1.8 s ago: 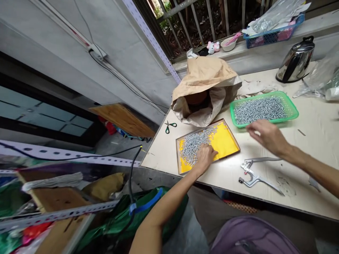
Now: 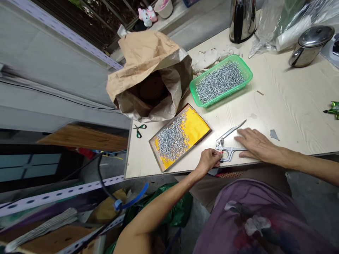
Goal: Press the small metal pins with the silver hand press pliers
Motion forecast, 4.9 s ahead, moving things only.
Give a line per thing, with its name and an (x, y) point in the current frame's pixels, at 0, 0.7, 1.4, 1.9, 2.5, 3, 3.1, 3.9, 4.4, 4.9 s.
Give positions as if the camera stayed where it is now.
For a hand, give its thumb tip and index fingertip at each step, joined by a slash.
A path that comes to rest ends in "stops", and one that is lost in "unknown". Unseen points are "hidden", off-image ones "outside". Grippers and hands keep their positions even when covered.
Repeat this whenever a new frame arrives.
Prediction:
silver hand press pliers: (228, 145) (229, 147) (234, 145) (226, 148) (212, 150) (212, 150) (212, 150) (226, 145) stops
left hand: (221, 155)/(221, 158) (220, 154)/(220, 156) (244, 149)/(245, 141) (243, 153)/(248, 147) (248, 180)/(255, 176) (187, 135)/(188, 138) (185, 135)/(188, 138) (217, 154)/(217, 158) (219, 156)/(219, 161) (222, 158)/(220, 160)
right hand: (239, 150)/(236, 141) (242, 146)/(233, 135) (248, 145)/(245, 141) (247, 144)/(245, 140) (216, 153)/(220, 155) (203, 97)/(200, 98) (209, 101)/(205, 103) (244, 150)/(241, 155) stops

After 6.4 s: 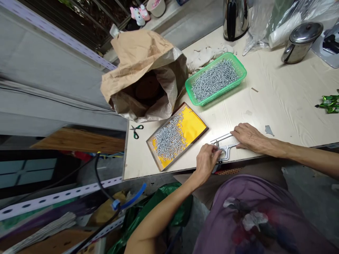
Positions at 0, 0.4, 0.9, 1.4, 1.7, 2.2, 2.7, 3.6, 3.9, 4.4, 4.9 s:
silver hand press pliers: (225, 145) (231, 141) (228, 142) (222, 145) (221, 145) (216, 151) (217, 149) (223, 146) (222, 147) (223, 147) (225, 147)
left hand: (220, 150)/(218, 149) (234, 147)/(233, 131) (238, 142)/(236, 143) (248, 162)/(249, 151) (252, 170)/(254, 157) (182, 138)/(184, 139) (182, 139)/(183, 142) (218, 155)/(214, 160) (218, 156)/(215, 160) (218, 156)/(214, 161) (231, 153)/(229, 141)
right hand: (236, 145)/(234, 136) (244, 145)/(236, 132) (241, 139)/(242, 144) (238, 126)/(239, 129) (219, 148)/(219, 150) (195, 132)/(194, 134) (222, 136)/(222, 138) (235, 151)/(236, 153) (234, 153)/(226, 133) (236, 151)/(229, 132) (236, 149)/(230, 139)

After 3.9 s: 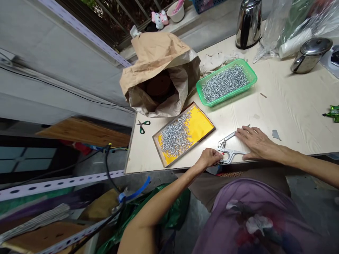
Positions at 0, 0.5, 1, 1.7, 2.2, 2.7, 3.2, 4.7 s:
left hand: (223, 157)/(220, 160) (224, 157)/(220, 161) (236, 154)/(235, 142) (242, 146)/(236, 146) (251, 164)/(251, 152) (224, 167)/(228, 162) (187, 135)/(189, 138) (217, 158)/(217, 161)
right hand: (240, 155)/(233, 135) (241, 153)/(235, 134) (241, 151)/(237, 140) (243, 143)/(245, 148) (241, 129)/(241, 131) (216, 153)/(220, 155) (212, 84)/(209, 81) (238, 152)/(236, 156)

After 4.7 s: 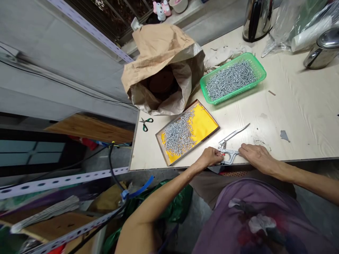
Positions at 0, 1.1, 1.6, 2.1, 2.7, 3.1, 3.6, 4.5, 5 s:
silver hand press pliers: (231, 147) (237, 148) (237, 144) (230, 148) (220, 148) (220, 148) (231, 150) stops
left hand: (221, 159)/(221, 161) (243, 154)/(245, 139) (245, 147)/(242, 143) (249, 157)/(253, 148) (241, 176)/(243, 171) (192, 135)/(193, 138) (210, 144)/(209, 146) (221, 152)/(220, 156) (225, 159)/(220, 161)
right hand: (243, 153)/(241, 157) (245, 152)/(237, 135) (246, 144)/(245, 143) (248, 138)/(245, 132) (220, 154)/(223, 155) (208, 110)/(207, 114) (244, 156)/(240, 151) (244, 151)/(242, 152) (241, 155)/(235, 133)

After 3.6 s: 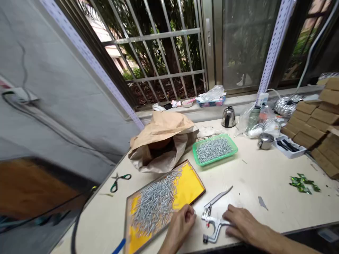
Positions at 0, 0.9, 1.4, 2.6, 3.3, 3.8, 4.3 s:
silver hand press pliers: (217, 217) (216, 216) (215, 217) (222, 216) (212, 211) (212, 209) (212, 209)
small metal pin: hidden (207, 223) (207, 232) hidden hidden hidden hidden
left hand: (194, 212)/(192, 216) (205, 224)/(204, 232) (209, 236)/(204, 241) (229, 226)/(226, 209) (233, 231)/(235, 218) (219, 233)/(222, 218) (176, 202)/(174, 208)
right hand: (230, 229)/(225, 222) (229, 221)/(228, 224) (227, 228)/(219, 197) (232, 219)/(230, 211) (228, 198)/(227, 195) (200, 226)/(203, 229) (199, 156)/(197, 155)

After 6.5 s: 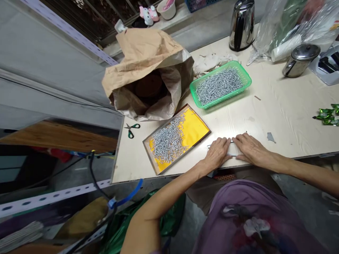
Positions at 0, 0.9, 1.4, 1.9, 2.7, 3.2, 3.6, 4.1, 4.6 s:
silver hand press pliers: (227, 150) (219, 145) (218, 146) (218, 146) (220, 146) (219, 149) (219, 151) (226, 149) (224, 144)
left hand: (231, 156)/(231, 141) (240, 161)/(241, 151) (194, 153)/(196, 150) (186, 144)/(186, 147) (213, 155)/(211, 158) (215, 160)/(210, 164) (212, 160)/(209, 165) (231, 157)/(231, 140) (231, 144)/(229, 143)
right hand: (235, 153)/(232, 142) (231, 127)/(232, 129) (205, 155)/(208, 156) (211, 101)/(205, 92) (233, 151)/(232, 155) (229, 155)/(223, 133) (230, 154)/(228, 142) (236, 156)/(232, 142) (234, 142)/(235, 143)

